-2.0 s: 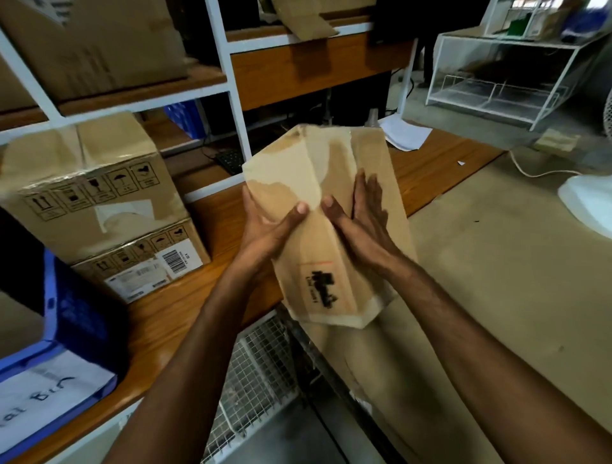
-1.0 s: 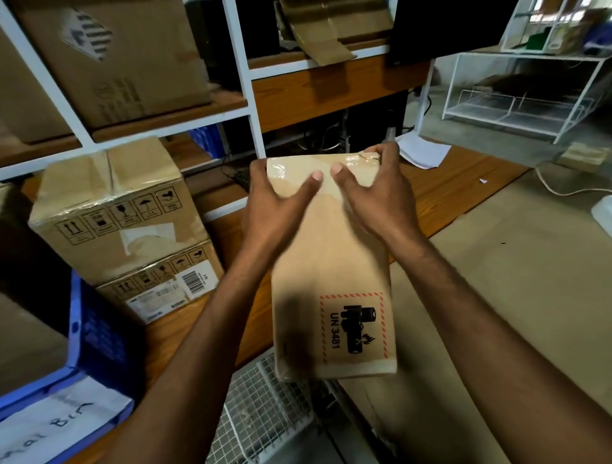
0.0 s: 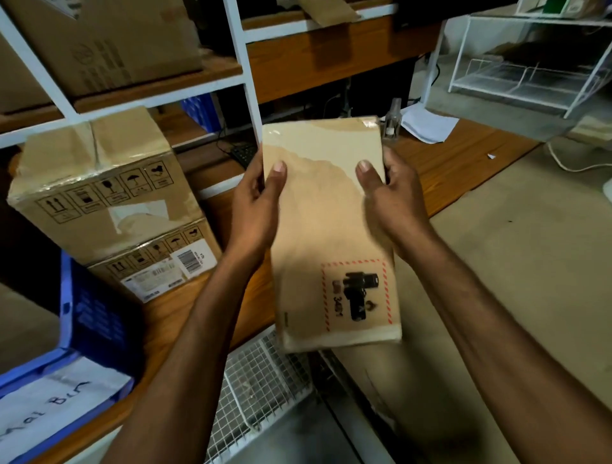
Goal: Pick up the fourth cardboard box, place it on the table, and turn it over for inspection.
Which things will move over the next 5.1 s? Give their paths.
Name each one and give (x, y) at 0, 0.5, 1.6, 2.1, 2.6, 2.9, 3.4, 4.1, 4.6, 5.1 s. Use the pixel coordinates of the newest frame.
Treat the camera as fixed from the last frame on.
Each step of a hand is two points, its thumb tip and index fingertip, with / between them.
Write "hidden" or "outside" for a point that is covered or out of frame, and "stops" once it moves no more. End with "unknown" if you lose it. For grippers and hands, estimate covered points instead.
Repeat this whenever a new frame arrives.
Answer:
taped cardboard box with UN 3481 mark: (331, 233) (326, 229) (324, 219) (318, 217) (315, 223) (313, 233) (276, 240) (274, 232) (253, 205) (236, 186)
left hand: (281, 169)/(270, 147) (305, 185)/(271, 152) (272, 192)/(260, 181) (294, 221)/(258, 188) (313, 271)/(254, 195) (294, 248)/(279, 211) (245, 266)/(227, 236) (258, 283)/(231, 255) (219, 252)/(223, 212) (209, 240)/(209, 198)
right hand: (364, 162)/(360, 147) (340, 181)/(361, 162) (366, 182)/(356, 188) (343, 209)/(353, 186) (332, 254)/(355, 194) (349, 245)/(349, 204) (303, 232)/(309, 197) (304, 230)/(321, 212) (278, 226)/(280, 191) (265, 206)/(259, 176)

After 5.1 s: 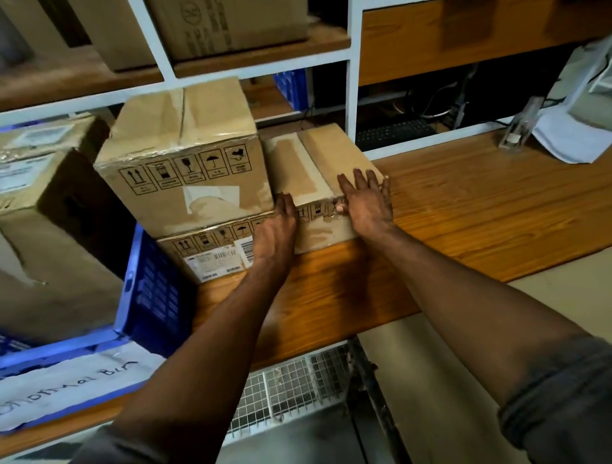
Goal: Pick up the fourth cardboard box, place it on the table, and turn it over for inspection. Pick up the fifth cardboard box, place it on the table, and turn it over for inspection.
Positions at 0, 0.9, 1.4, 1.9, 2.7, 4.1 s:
taped cardboard box with UN 3481 mark: (318, 184) (301, 164) stops
left hand: (275, 235)/(284, 189) (209, 331)/(207, 306) outside outside outside outside
right hand: (342, 207)/(343, 172) (261, 301)/(258, 281) outside outside outside outside

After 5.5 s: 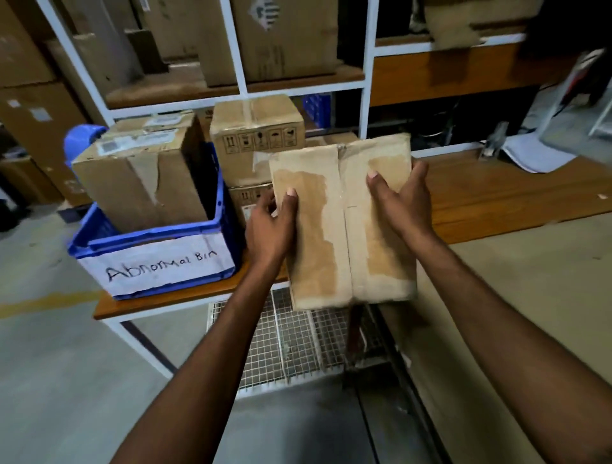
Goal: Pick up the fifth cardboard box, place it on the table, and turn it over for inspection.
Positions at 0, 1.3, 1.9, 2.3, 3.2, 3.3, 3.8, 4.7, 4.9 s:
taped cardboard box with torn shipping labels: (346, 223) (340, 195) (342, 193) stops
left hand: (293, 190)/(284, 191) (323, 133)/(296, 136) (316, 127)/(295, 135) (339, 137)/(293, 136) (306, 156)/(288, 148) (311, 157)/(288, 146) (331, 179)/(290, 161) (309, 182)/(298, 177) (309, 185)/(297, 178)
right hand: (372, 171)/(405, 164) (382, 135)/(397, 137) (372, 127)/(396, 134) (348, 138)/(391, 136) (398, 144)/(390, 159) (382, 152)/(384, 165) (350, 182)/(397, 158) (387, 177)/(387, 179) (388, 185)/(387, 193)

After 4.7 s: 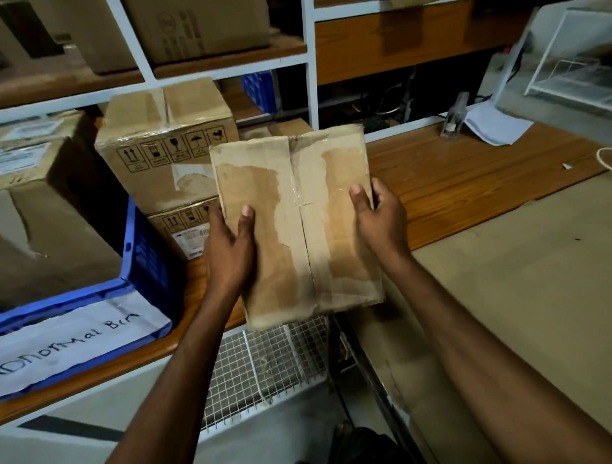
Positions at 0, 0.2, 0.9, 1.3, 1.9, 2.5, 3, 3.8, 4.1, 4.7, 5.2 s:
taped cardboard box with torn shipping labels: (301, 226) (301, 222) (302, 220) (301, 220) (303, 223) (305, 217) (311, 216) (340, 216) (342, 217) (367, 224) (377, 242)
left hand: (249, 208)/(233, 199) (249, 212)/(233, 200) (298, 237)/(222, 205) (281, 246)/(225, 206) (261, 229)/(227, 208) (310, 256)/(232, 222) (319, 289)/(251, 220) (298, 238)/(270, 219) (290, 214)/(276, 235) (331, 248)/(290, 202) (324, 182)/(315, 187)
right hand: (353, 188)/(354, 187) (356, 197)/(356, 206) (324, 235)/(366, 192) (339, 242)/(363, 214) (371, 211)/(372, 232) (330, 258)/(377, 216) (346, 280)/(380, 226) (402, 232)/(406, 234) (397, 211)/(408, 219) (433, 230)/(446, 216) (448, 180)/(443, 188)

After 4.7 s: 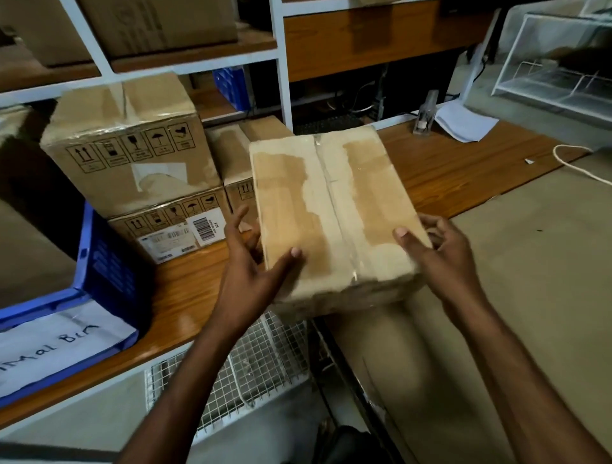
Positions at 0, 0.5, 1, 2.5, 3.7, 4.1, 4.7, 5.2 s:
taped cardboard box with torn shipping labels: (337, 223) (346, 241) (350, 198) (332, 184) (339, 185) (336, 177) (349, 220) (353, 224)
left hand: (300, 249)/(257, 202) (288, 181)/(280, 187) (318, 139)/(284, 137) (309, 161)/(255, 120) (268, 115)/(259, 124) (257, 123)/(247, 126) (289, 128)/(274, 125) (343, 151)/(284, 122)
right hand: (402, 227)/(414, 213) (413, 176)/(409, 185) (366, 143)/(404, 102) (369, 153)/(398, 139) (394, 107)/(416, 133) (401, 151)/(410, 142) (398, 130)/(425, 120) (366, 160)/(427, 128)

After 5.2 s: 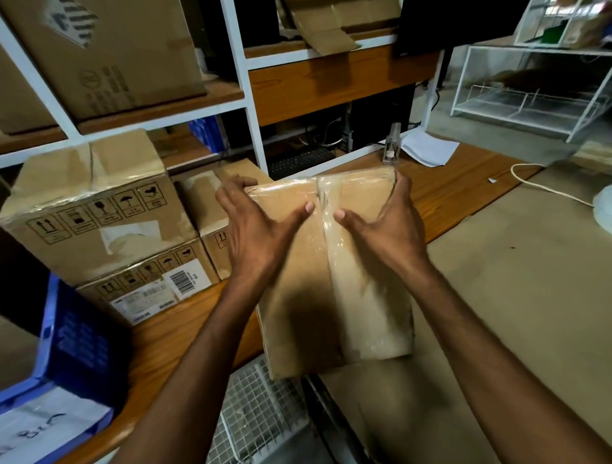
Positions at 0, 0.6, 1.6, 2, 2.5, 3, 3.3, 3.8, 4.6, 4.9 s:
taped cardboard box with torn shipping labels: (331, 271) (326, 262) (326, 251) (321, 250) (327, 247) (323, 246) (325, 250) (330, 252) (341, 257) (339, 255)
left hand: (313, 202)/(253, 178) (306, 228)/(242, 193) (325, 259)/(257, 214) (318, 274)/(254, 229) (260, 253)/(252, 233) (317, 286)/(254, 241) (311, 328)/(251, 244) (293, 353)/(260, 265) (297, 265)/(271, 240) (296, 218)/(285, 199)
right hand: (336, 207)/(391, 172) (350, 227)/(387, 197) (333, 262)/(395, 201) (342, 282)/(395, 214) (398, 242)/(389, 247) (341, 284)/(392, 235) (352, 315)/(397, 232) (387, 347)/(388, 262) (398, 274)/(425, 242) (392, 212)/(378, 193)

